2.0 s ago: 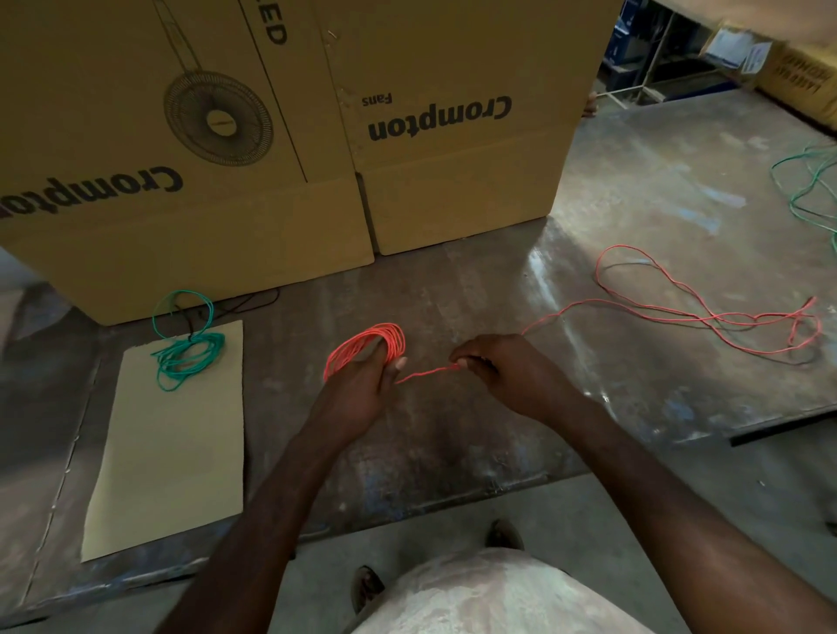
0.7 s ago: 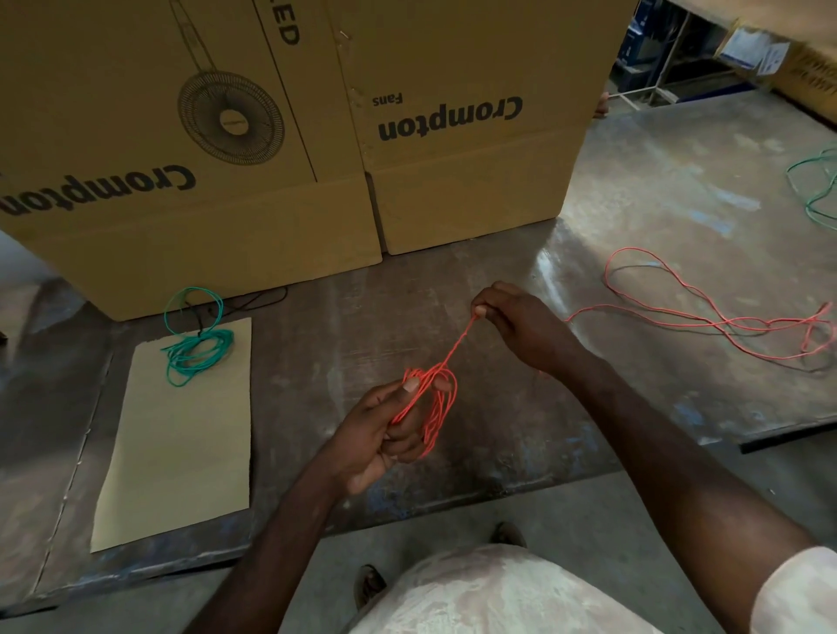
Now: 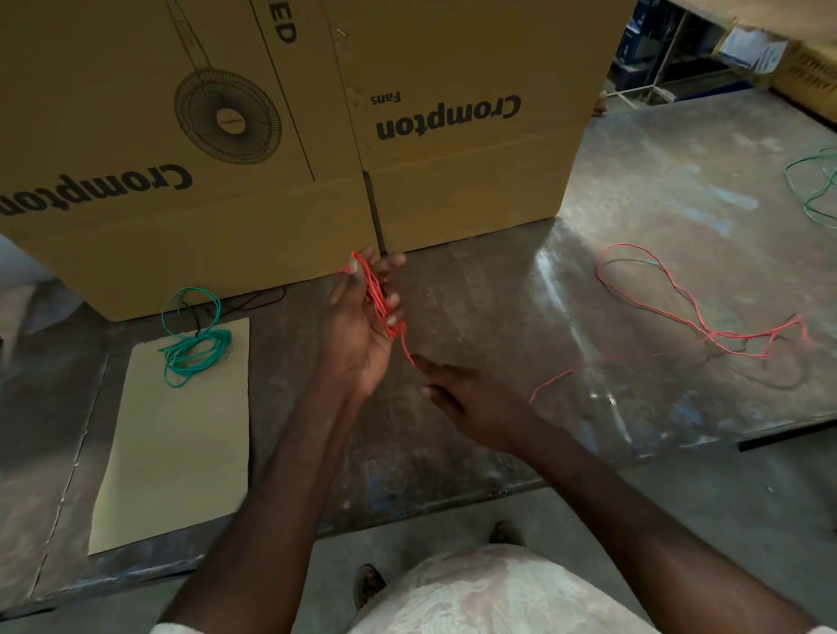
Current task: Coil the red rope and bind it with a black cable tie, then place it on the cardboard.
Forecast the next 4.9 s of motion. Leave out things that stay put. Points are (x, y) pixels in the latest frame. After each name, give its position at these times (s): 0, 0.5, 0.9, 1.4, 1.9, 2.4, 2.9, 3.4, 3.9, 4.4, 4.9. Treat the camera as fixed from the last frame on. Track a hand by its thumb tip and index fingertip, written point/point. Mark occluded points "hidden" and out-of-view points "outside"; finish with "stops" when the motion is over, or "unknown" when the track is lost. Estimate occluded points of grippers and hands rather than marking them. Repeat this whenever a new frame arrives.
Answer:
red rope: (377, 295) (368, 325) (432, 397) (352, 285) (377, 322) (437, 403) (356, 290) (370, 317) (431, 395) (318, 268) (282, 220)
left hand: (360, 263)/(378, 251) (398, 327)/(390, 337) (418, 359)/(460, 366) (331, 263)/(360, 248) (413, 330)/(408, 323) (420, 376)/(462, 372) (326, 272)/(374, 247) (403, 323)/(395, 320) (408, 364)/(458, 361) (267, 247)/(320, 221) (228, 192)/(277, 176)
right hand: (425, 388)/(408, 353) (464, 332)/(457, 339) (494, 293)/(487, 285) (428, 381)/(410, 353) (463, 360)/(447, 345) (506, 277)/(504, 272) (461, 333)/(451, 325) (461, 399)/(446, 390) (467, 341)/(454, 336) (458, 406)/(439, 402) (468, 465)/(459, 460)

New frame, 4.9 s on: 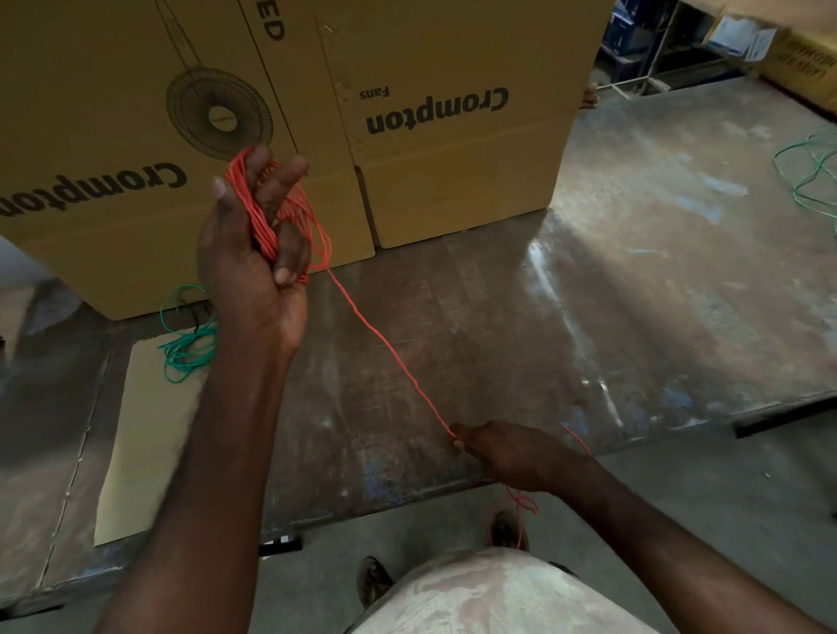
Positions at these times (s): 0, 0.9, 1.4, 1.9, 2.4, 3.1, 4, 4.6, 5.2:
red rope: (275, 213) (385, 410) (386, 341) (335, 266) (420, 383) (275, 211) (396, 334) (275, 198) (455, 370)
left hand: (220, 185)/(268, 169) (388, 397)/(403, 410) (346, 317)/(399, 303) (370, 260)/(370, 243) (416, 362)/(442, 362) (286, 201)/(293, 172) (356, 309)/(414, 293) (314, 203)/(314, 159) (443, 346)/(481, 346)
right hand: (463, 450)/(454, 446) (496, 312)/(489, 316) (468, 346)/(466, 338) (412, 410)/(404, 401) (471, 282)/(470, 281) (409, 389)/(388, 366) (456, 317)/(424, 303) (406, 410)/(381, 392) (489, 286)/(482, 290)

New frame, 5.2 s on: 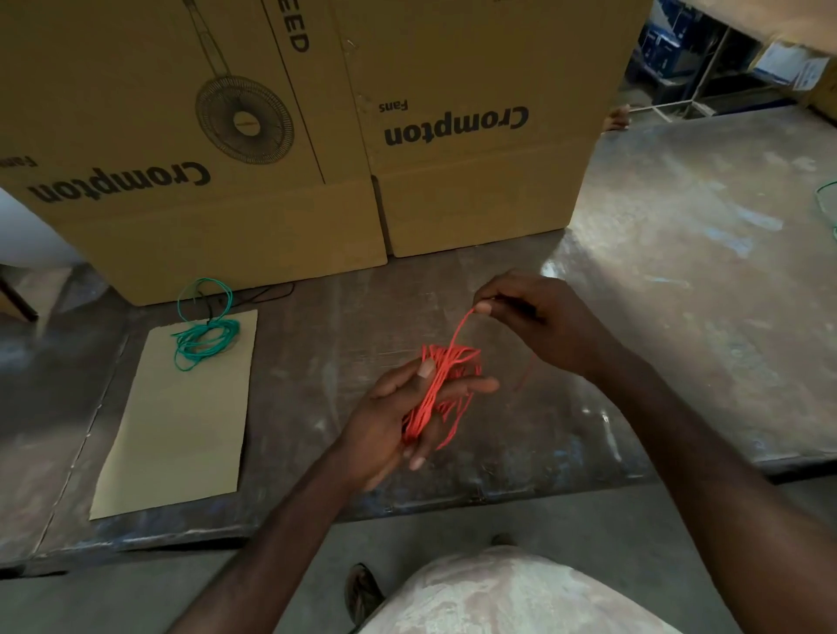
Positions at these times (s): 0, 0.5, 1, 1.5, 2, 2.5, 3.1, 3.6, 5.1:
red rope: (441, 386) (414, 322) (426, 313) (484, 402) (444, 395) (311, 370) (211, 346) (201, 344) (217, 343)
black cable tie: (255, 295) (255, 295) (255, 295) (255, 295) (255, 295) (255, 295) (255, 295) (245, 300) (297, 319)
black cable tie: (279, 297) (279, 297) (279, 297) (279, 297) (279, 297) (279, 297) (279, 297) (253, 302) (306, 340)
left hand: (428, 361)/(468, 364) (374, 299)/(415, 274) (422, 300)/(440, 288) (467, 328)/(496, 400) (405, 333)/(428, 381) (299, 352)/(302, 337) (184, 330)/(194, 326) (179, 326)/(193, 324) (193, 324)/(207, 322)
right hand: (484, 304)/(478, 307) (458, 380)/(434, 371) (472, 373)/(464, 377) (469, 382)/(459, 378) (435, 337)/(441, 348) (319, 318)/(330, 333) (214, 305)/(217, 312) (247, 294)/(247, 293) (282, 304)/(288, 305)

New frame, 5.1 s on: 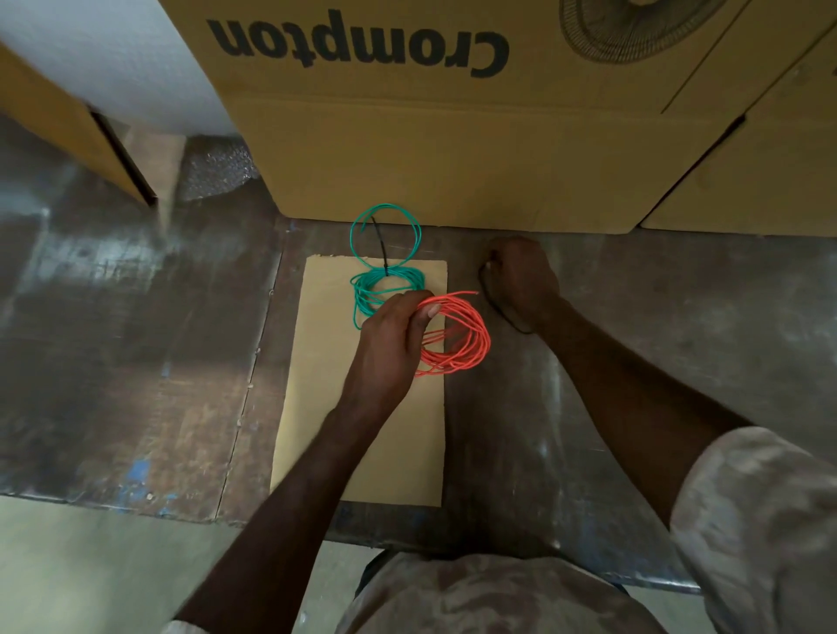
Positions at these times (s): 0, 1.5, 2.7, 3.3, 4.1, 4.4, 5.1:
red rope: (451, 335) (499, 350) (488, 346) (497, 361) stops
black cable tie: (488, 281) (504, 335) (493, 335) (497, 324) (515, 311) (515, 302) (501, 305)
black cable tie: (507, 318) (481, 288) stops
left hand: (427, 303)/(432, 295) (489, 311)/(490, 315) (482, 317)/(488, 307) (492, 323)/(491, 321) (494, 322)/(489, 320) (496, 319)/(476, 320) (493, 311)/(488, 300)
right hand: (492, 266)/(491, 265) (506, 286)/(514, 289) (501, 347)/(499, 333) (514, 315)/(514, 315) (531, 304)/(542, 280) (525, 314)/(533, 286) (529, 330)/(524, 319)

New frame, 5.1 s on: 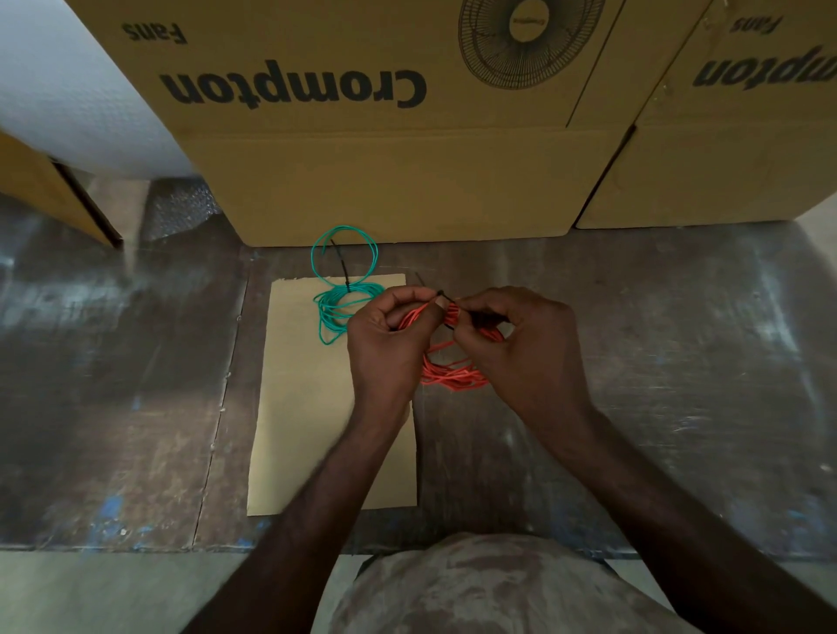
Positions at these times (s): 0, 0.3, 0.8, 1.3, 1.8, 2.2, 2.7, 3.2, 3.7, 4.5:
red rope: (450, 349) (449, 349) (450, 349) (453, 347) (462, 355) (467, 361) (458, 363) (396, 348) (340, 385) (348, 393)
black cable tie: (447, 303) (447, 303) (449, 300) (454, 291) (470, 311) (480, 295) (471, 304) (380, 277) (332, 330) (341, 351)
left hand: (438, 307)/(432, 298) (437, 304)/(431, 296) (440, 303)/(434, 295) (448, 304)/(443, 296) (456, 314)/(459, 295) (455, 316)/(460, 305) (456, 323)/(459, 322) (373, 313)/(376, 306) (325, 361)/(325, 356) (305, 346)/(315, 339)
right hand: (466, 318)/(460, 308) (468, 319)/(460, 309) (472, 319)/(466, 313) (464, 298)/(464, 271) (475, 286)/(472, 287) (495, 261)/(497, 258) (481, 249)/(477, 259) (406, 334)/(394, 309) (352, 380)/(353, 375) (392, 354)/(405, 372)

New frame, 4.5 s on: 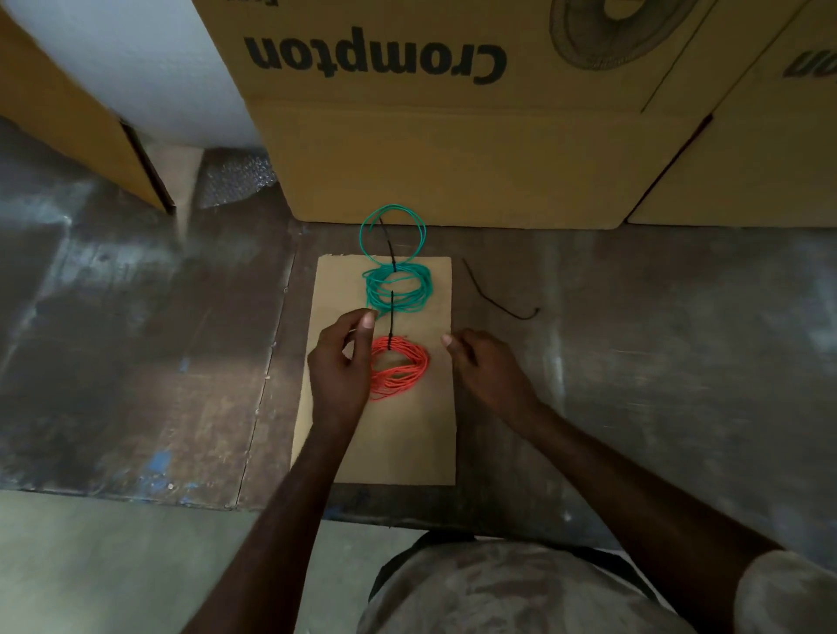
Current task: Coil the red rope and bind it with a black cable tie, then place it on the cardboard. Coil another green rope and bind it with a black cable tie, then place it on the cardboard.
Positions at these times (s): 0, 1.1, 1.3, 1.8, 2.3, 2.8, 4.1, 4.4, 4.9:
left hand: (364, 317)/(371, 312) outside outside outside outside outside outside outside outside
right hand: (445, 333)/(453, 353) outside outside outside outside outside outside outside outside

